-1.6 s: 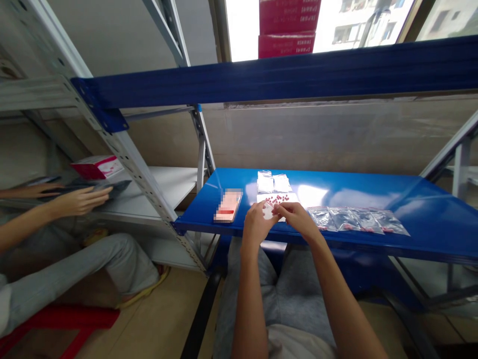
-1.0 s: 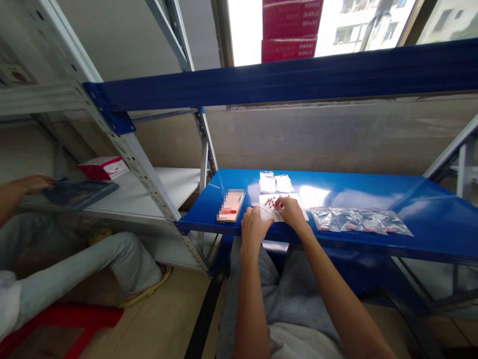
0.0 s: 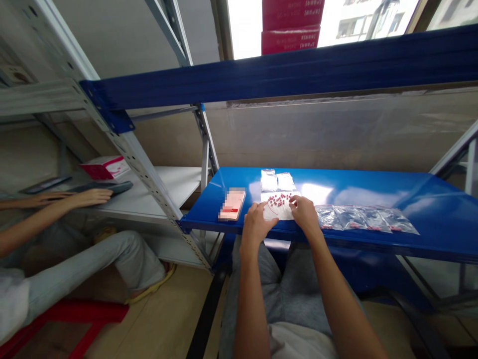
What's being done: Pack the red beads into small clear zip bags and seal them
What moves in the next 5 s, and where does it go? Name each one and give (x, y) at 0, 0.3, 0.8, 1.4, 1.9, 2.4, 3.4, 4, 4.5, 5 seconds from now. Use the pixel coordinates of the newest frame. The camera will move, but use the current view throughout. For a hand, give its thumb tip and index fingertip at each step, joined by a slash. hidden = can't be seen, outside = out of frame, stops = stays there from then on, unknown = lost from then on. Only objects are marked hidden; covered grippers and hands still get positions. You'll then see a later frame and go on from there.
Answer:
right hand: (292, 203)/(288, 201) (287, 201)/(284, 201) (284, 202)/(283, 204) (296, 198)/(292, 197) (294, 196)/(292, 196) (283, 201)/(283, 205) (294, 192)/(291, 193) (283, 197)/(282, 200) (290, 194)/(289, 196) (289, 190)/(288, 192)

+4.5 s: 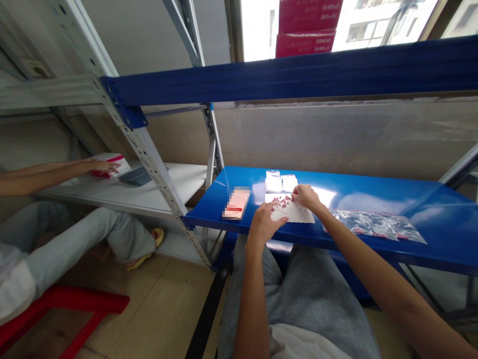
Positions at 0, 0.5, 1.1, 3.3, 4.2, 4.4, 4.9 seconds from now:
left hand: (286, 218)/(279, 203) (287, 217)/(280, 202) (286, 215)/(278, 201) (286, 216)/(278, 200) (279, 202)/(279, 205) stops
right hand: (294, 196)/(293, 197) (294, 192)/(292, 194) (297, 196)/(293, 198) (330, 309)/(312, 290) (292, 206)/(294, 211) stops

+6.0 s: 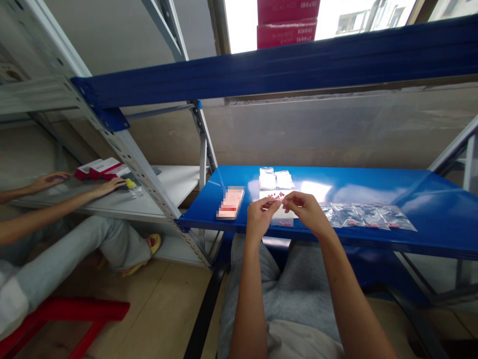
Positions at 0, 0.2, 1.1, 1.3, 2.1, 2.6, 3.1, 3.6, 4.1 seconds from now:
small clear zip bag: (282, 212) (284, 210) (287, 210) (287, 210) (381, 206) (441, 211) (422, 216) stops
left hand: (280, 201)/(281, 202) (279, 200)/(282, 202) (282, 199)/(283, 198) (283, 200)/(283, 200) (350, 203)/(348, 203) (418, 211)/(410, 205) (341, 197)/(346, 193) (280, 184)/(277, 183) (283, 180)/(284, 178)
right hand: (281, 200)/(283, 205) (283, 199)/(285, 204) (284, 200)/(284, 205) (285, 200)/(285, 204) (357, 211)/(359, 205) (434, 211)/(436, 210) (399, 206)/(397, 203) (291, 183)/(293, 177) (293, 178)/(293, 176)

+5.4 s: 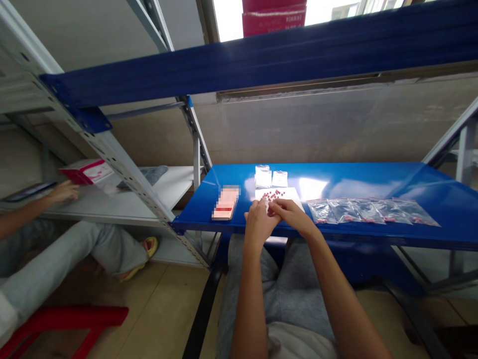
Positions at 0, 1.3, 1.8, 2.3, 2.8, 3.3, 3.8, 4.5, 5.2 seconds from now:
left hand: (278, 211)/(269, 198) (276, 211)/(266, 201) (275, 213)/(265, 198) (267, 212)/(261, 199) (270, 212)/(264, 199) stops
right hand: (268, 202)/(270, 215) (275, 203)/(275, 211) (271, 208)/(274, 214) (289, 191)/(285, 190) (285, 190)/(283, 192) (273, 197)/(272, 202) (285, 194)/(283, 194) (278, 194)/(275, 197) (282, 196)/(278, 197)

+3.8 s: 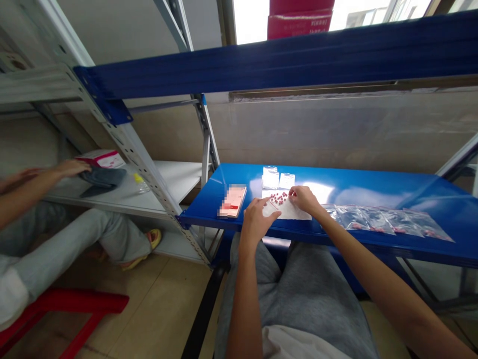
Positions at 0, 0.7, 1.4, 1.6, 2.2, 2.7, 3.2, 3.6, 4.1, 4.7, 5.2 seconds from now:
right hand: (292, 196)/(289, 196) (285, 197)/(282, 199) (288, 199)/(284, 199) (288, 198)/(285, 199) (280, 197)/(277, 201) (284, 203)/(281, 202) (279, 201)/(278, 204) (281, 199)/(278, 202) (282, 201)/(282, 203) (275, 204)/(274, 208) (283, 201)/(280, 201)

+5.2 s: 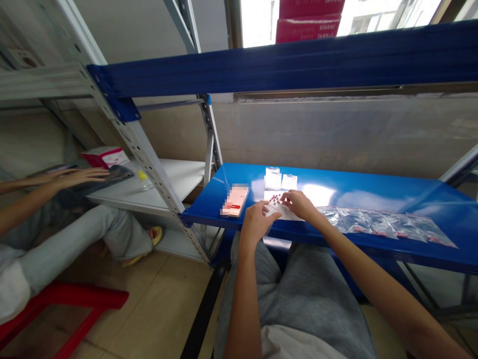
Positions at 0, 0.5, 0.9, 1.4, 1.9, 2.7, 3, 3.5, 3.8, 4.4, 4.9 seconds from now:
small clear zip bag: (270, 218) (270, 218) (270, 214) (276, 216) (289, 213) (291, 214) (290, 215) (292, 211) (300, 212) (295, 204) (323, 190)
left hand: (280, 213)/(272, 205) (282, 213)/(273, 204) (281, 210)/(274, 200) (274, 202)/(272, 201) (277, 201)/(278, 203) (285, 202)/(284, 203) (288, 202)/(287, 203) (289, 201)/(289, 200) (294, 205)/(291, 198) (293, 203)/(291, 196) (314, 192)/(314, 181)
right hand: (285, 201)/(282, 202) (279, 199)/(278, 203) (276, 209)/(276, 213) (286, 205)/(284, 199) (292, 199)/(294, 192) (288, 204)/(287, 207) (288, 205)/(289, 212) (293, 199)/(291, 209) (301, 194)/(298, 202) (301, 206)/(300, 198) (326, 191)/(328, 189)

